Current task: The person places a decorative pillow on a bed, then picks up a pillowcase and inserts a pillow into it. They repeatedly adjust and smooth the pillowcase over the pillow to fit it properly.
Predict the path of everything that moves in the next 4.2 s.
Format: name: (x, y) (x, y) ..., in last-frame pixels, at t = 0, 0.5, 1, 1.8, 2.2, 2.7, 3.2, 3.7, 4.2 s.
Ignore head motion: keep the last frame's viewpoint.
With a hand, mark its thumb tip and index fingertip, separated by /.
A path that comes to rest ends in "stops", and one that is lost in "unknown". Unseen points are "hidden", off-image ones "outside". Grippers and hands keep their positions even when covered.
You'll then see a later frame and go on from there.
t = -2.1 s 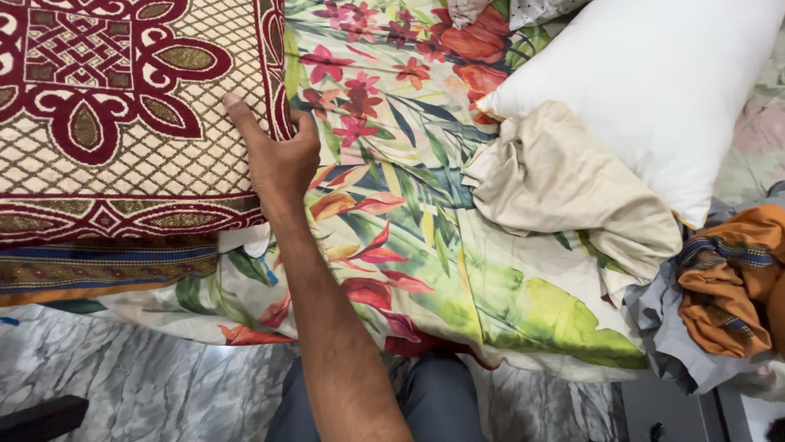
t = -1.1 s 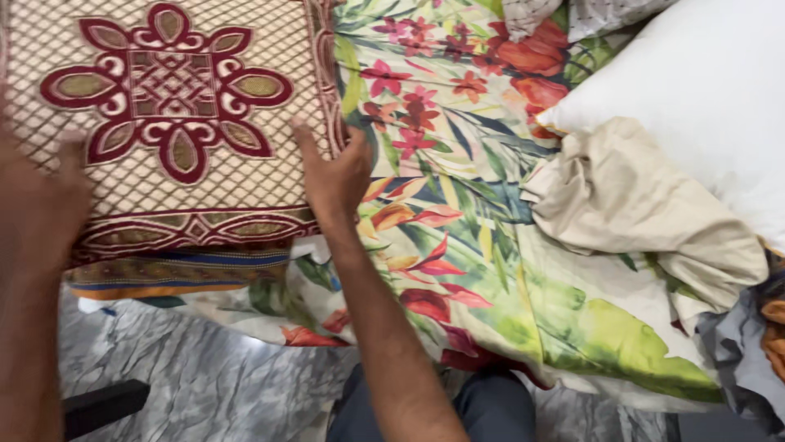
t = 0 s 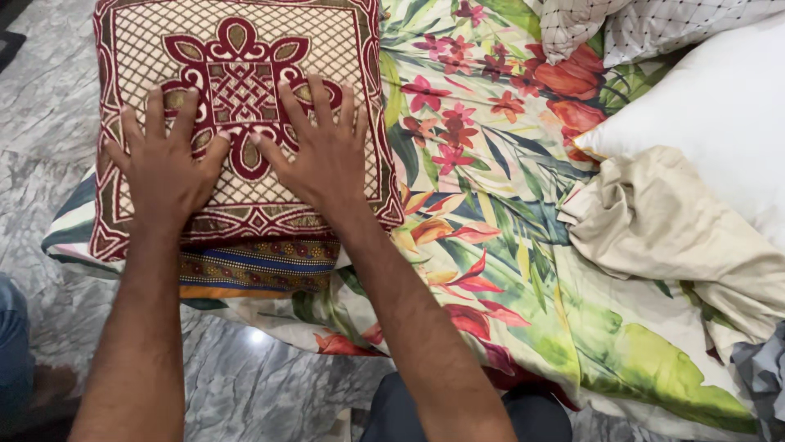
maroon and cream patterned cushion: (243, 104) (251, 117) (260, 121) (266, 111) (280, 160) stops
left hand: (228, 137)/(193, 91) (235, 146)/(201, 100) (249, 141)/(228, 106) (352, 194)/(314, 153) (425, 197)/(394, 154) (528, 209)/(511, 158) (610, 183)/(606, 134) (614, 173)/(612, 125) (617, 111)/(621, 69)
right hand: (257, 142)/(285, 83) (266, 170)/(298, 105) (299, 199)/(324, 141) (365, 229)/(375, 217) (431, 223)/(439, 210) (529, 217)/(541, 204) (615, 185)/(636, 165) (623, 169)/(651, 144) (622, 112)/(641, 82)

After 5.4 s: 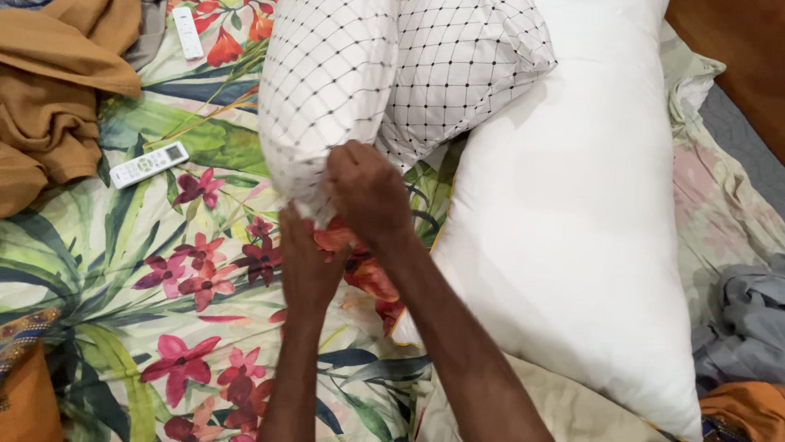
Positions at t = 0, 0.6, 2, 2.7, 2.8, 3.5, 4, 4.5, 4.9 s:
white pillow with black lattice pattern: (329, 80) (257, 232) outside (309, 435) stops
left hand: (349, 244)/(290, 203) (198, 389)/(167, 340) outside outside outside outside outside outside outside
right hand: (330, 173)/(338, 173) (370, 327)/(382, 326) outside outside outside outside/(398, 439) outside outside outside

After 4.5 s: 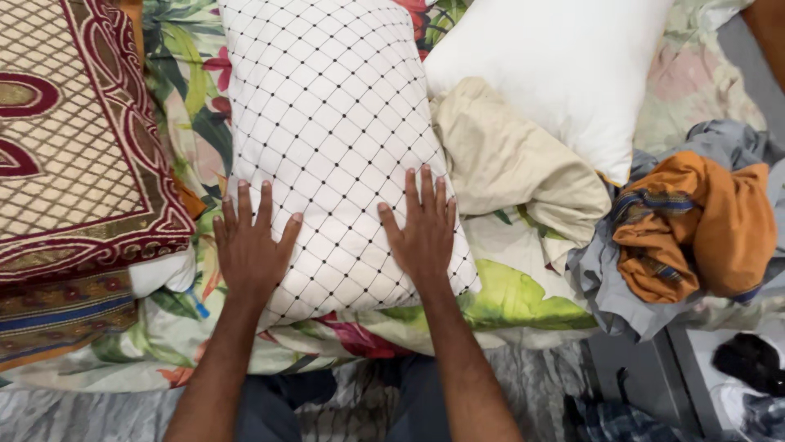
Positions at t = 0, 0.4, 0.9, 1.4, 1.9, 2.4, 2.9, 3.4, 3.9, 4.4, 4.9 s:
left hand: (299, 218)/(265, 182) (328, 177)/(312, 139) (337, 178)/(325, 140) (328, 175)/(299, 138) (343, 140)/(329, 104) (319, 140)/(286, 106) (340, 103)/(320, 71) (311, 108)/(282, 84) (304, 89)/(278, 57) (334, 73)/(312, 43) (321, 81)/(283, 56)
right hand: (380, 205)/(411, 168) (341, 168)/(366, 130) (337, 172)/(361, 131) (407, 179)/(434, 152) (333, 142)/(359, 106) (388, 146)/(422, 120) (327, 100)/(347, 65) (360, 103)/(397, 77) (365, 82)/(402, 48) (335, 70)/(364, 40) (402, 85)/(430, 83)

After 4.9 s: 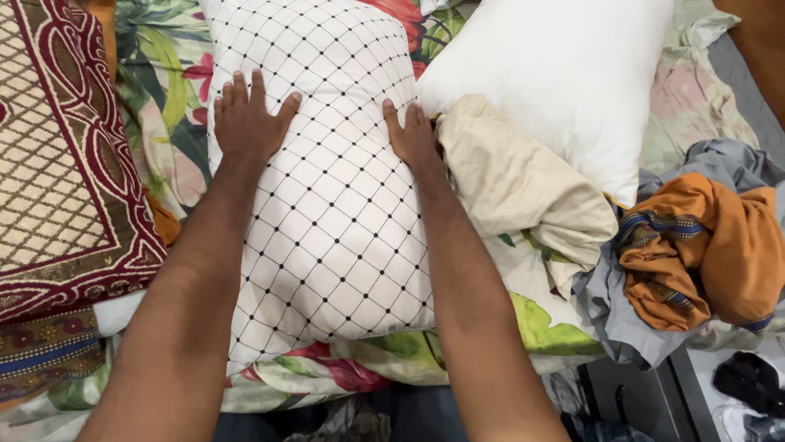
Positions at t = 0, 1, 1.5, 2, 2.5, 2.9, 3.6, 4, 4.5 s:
white pillow with black lattice pattern: (325, 166) (317, 182) (304, 148) (290, 98) stops
cream floral pillowcase: (521, 180) (521, 180) (521, 180) (521, 180) (521, 180) (521, 180) (540, 181) (569, 203) (441, 204)
left hand: (297, 100)/(253, 71) (277, 209)/(235, 195) (235, 142)/(210, 132) (285, 167)/(243, 136) (293, 191)/(258, 149) (305, 185)/(290, 142) (317, 210)/(284, 173) (327, 231)/(298, 190) (364, 232)/(354, 207)
right hand: (385, 104)/(415, 100) (393, 204)/(429, 185) (390, 137)/(416, 123) (335, 167)/(353, 133) (360, 183)/(387, 150) (300, 184)/(322, 139) (437, 209)/(443, 190) (452, 192)/(456, 169) (464, 160)/(463, 148)

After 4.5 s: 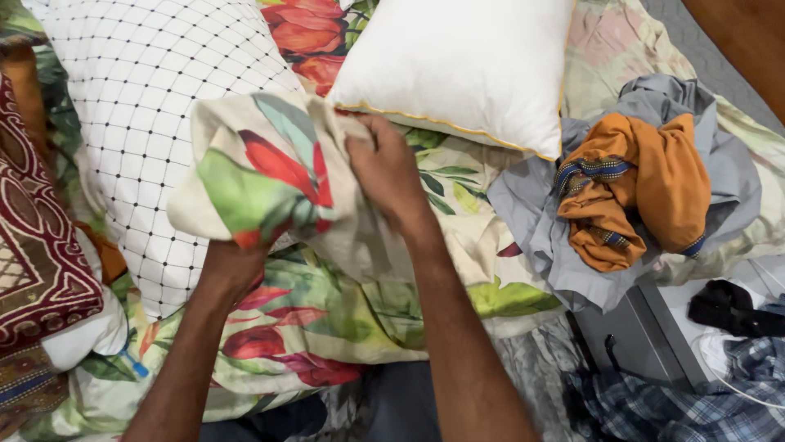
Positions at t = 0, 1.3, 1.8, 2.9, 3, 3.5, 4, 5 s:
cream floral pillowcase: (294, 178) (294, 217) (268, 200) (232, 193) (210, 196) (172, 194) (165, 236) (196, 235)
left hand: (281, 225)/(272, 203) (295, 221)/(260, 205) (240, 200)/(169, 189) (116, 135)/(56, 118) (64, 135)/outside outside (140, 206)/(130, 140) (134, 226)/(155, 210)
right hand: (347, 135)/(350, 125) (333, 265)/(363, 230) (431, 156)/(407, 148) (414, 236)/(441, 185) (433, 193)/(455, 164) (592, 124)/(566, 103) (351, 199)/(389, 123) (329, 244)/(353, 178)

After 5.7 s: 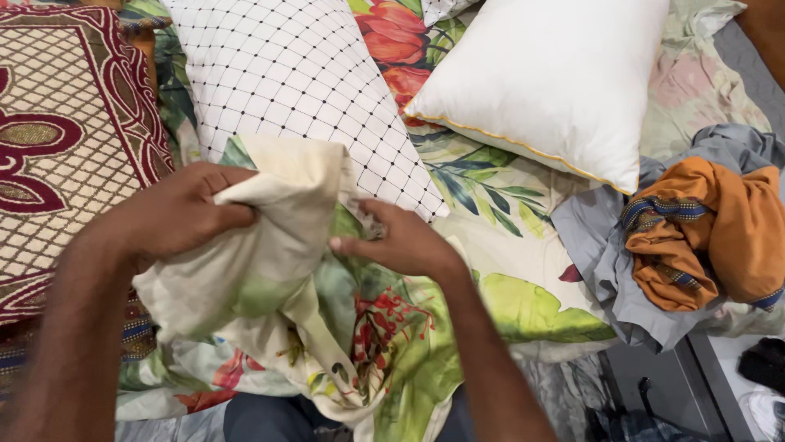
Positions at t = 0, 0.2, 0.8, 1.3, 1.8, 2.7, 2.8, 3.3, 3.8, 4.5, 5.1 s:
cream floral pillowcase: (313, 270) (318, 269) (339, 258) (335, 264) (357, 264) (355, 265) (355, 264) (354, 248) (349, 284) (381, 413) (355, 296)
left hand: (260, 214)/(272, 205) (265, 239)/(287, 230) (229, 177)/(234, 159) (268, 159)/(274, 136) (215, 186)/(190, 156) (285, 243)/(304, 238) (296, 260)/(313, 244) (249, 225)/(270, 219) (152, 269)/(195, 261) (279, 367)/(300, 335) (256, 233)/(260, 226)
right hand: (338, 248)/(362, 201) (329, 225)/(368, 149) (458, 190)/(435, 160) (351, 232)/(381, 170) (474, 150)/(443, 152) (392, 202)/(421, 156) (387, 215)/(418, 169) (479, 171)/(436, 157) (524, 185)/(492, 168) (434, 304)/(429, 289) (449, 179)/(459, 162)

